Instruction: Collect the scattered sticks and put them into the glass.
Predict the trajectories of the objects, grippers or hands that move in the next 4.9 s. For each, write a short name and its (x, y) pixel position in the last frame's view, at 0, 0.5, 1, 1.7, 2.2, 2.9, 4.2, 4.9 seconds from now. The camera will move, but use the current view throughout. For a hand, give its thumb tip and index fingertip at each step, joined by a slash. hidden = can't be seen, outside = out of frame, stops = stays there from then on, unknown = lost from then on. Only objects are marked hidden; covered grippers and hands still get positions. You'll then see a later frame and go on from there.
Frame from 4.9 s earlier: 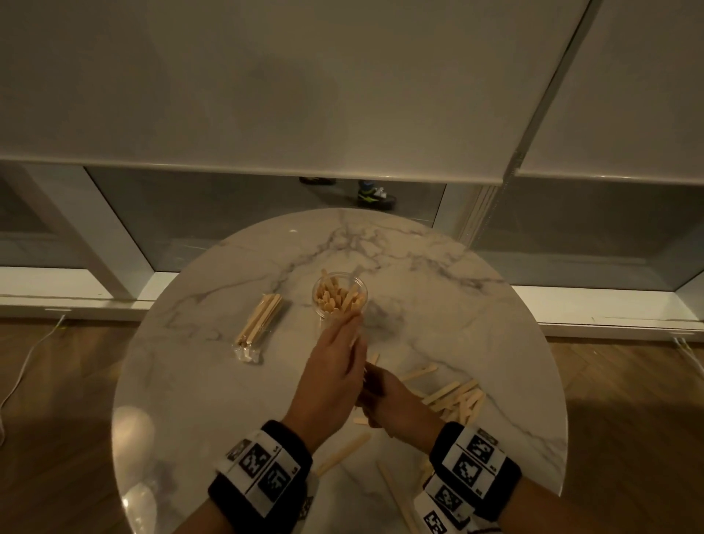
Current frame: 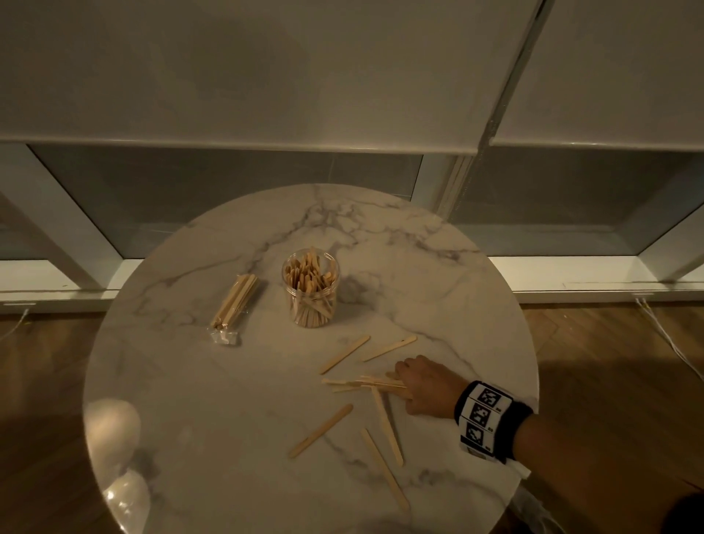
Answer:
large bunch of wooden sticks: hidden hidden hidden (368, 301) (356, 316) (353, 373) (349, 306) (335, 242)

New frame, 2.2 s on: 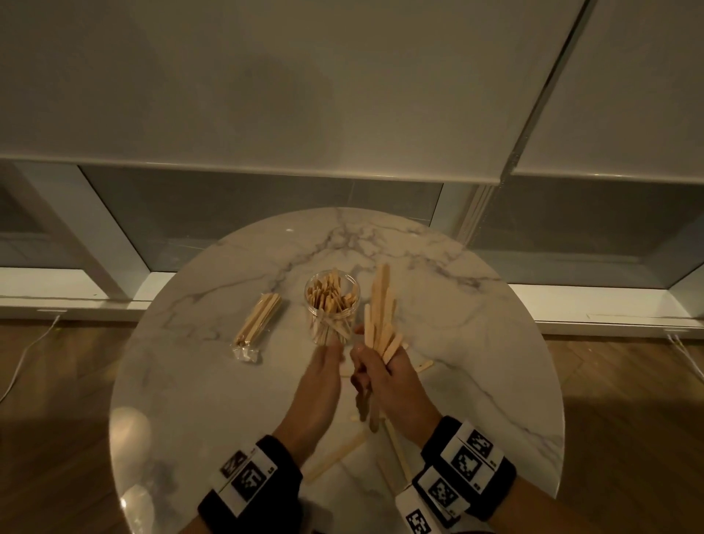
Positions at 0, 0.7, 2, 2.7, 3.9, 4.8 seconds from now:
large bunch of wooden sticks: (378, 341) (374, 399) (372, 331) (360, 267) (342, 286) (332, 293)
left hand: (332, 331)/(357, 342) (372, 337)/(384, 315) (380, 362)/(385, 349) (347, 331)/(316, 290) (349, 324)/(322, 283) (354, 330)/(325, 281)
right hand: (357, 345)/(349, 340) (347, 366)/(349, 379) (353, 323)/(348, 331) (347, 253)/(352, 259) (327, 281)/(341, 291) (318, 306)/(325, 296)

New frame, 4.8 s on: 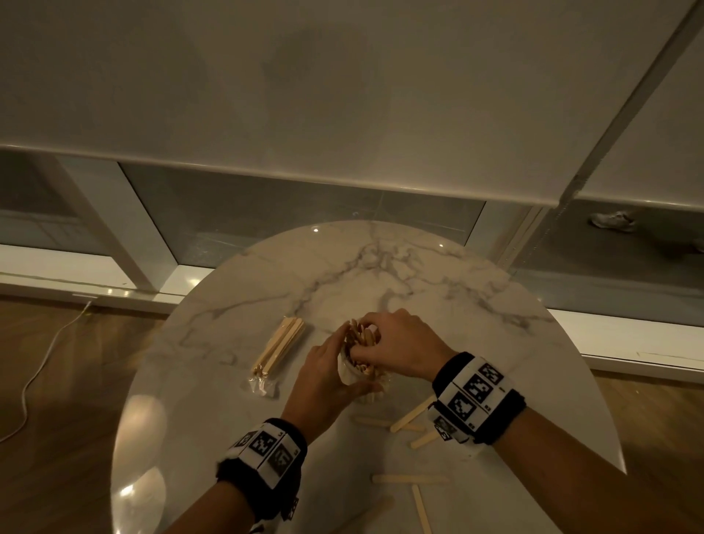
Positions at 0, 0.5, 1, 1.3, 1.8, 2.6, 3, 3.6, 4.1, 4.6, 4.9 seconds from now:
left hand: (387, 385)/(357, 320) (384, 383)/(362, 322) (384, 382)/(369, 331) (385, 385)/(354, 319) (349, 404)/(333, 343) unknown
right hand: (347, 353)/(355, 337) (358, 355)/(370, 351) (361, 336)/(363, 317) (363, 336)/(357, 336) (434, 343)/(422, 342) unknown

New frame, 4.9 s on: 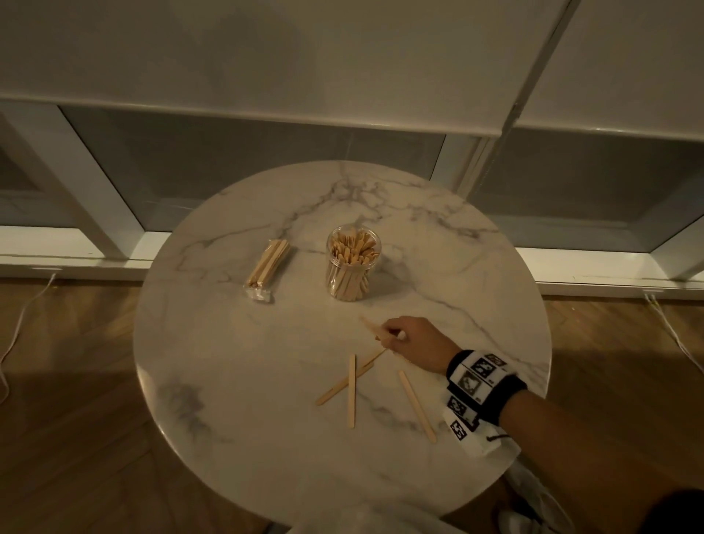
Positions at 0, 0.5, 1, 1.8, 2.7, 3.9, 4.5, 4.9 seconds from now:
small bunch of wooden sticks: hidden hidden hidden hidden hidden hidden (395, 296) (387, 281)

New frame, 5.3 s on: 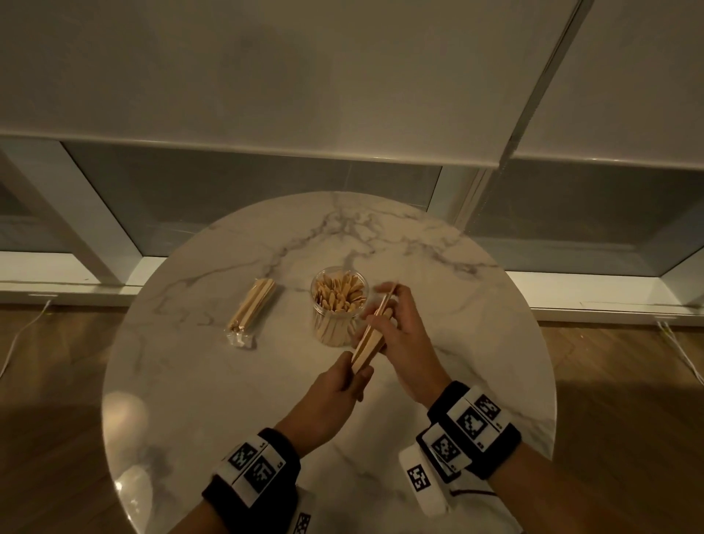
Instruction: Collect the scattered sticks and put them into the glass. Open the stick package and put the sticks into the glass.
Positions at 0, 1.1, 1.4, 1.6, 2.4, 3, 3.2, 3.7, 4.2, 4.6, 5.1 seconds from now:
small bunch of wooden sticks: (373, 333) (360, 313) (367, 259) (353, 266) (332, 286) hidden hidden hidden hidden hidden hidden
left hand: (371, 362)/(377, 363) (354, 327)/(357, 340) (350, 305)/(326, 273) (351, 318)/(310, 270) (353, 319)/(333, 277) (353, 330)/(313, 280) unknown
right hand: (369, 316)/(370, 294) (354, 300)/(358, 303) (369, 237)/(376, 237) (346, 245)/(352, 248) (331, 283)/(337, 291) (328, 286)/(333, 288) unknown

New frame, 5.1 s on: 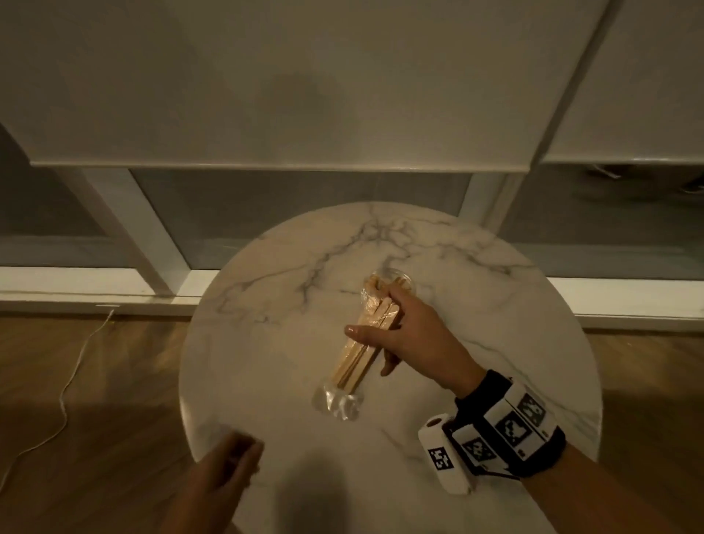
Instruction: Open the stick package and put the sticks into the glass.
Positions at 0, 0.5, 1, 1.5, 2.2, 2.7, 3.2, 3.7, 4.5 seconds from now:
plastic package of sticks: hidden (413, 327) (399, 338) (414, 328) (413, 331) (399, 327) (399, 327) (388, 331) (393, 332)

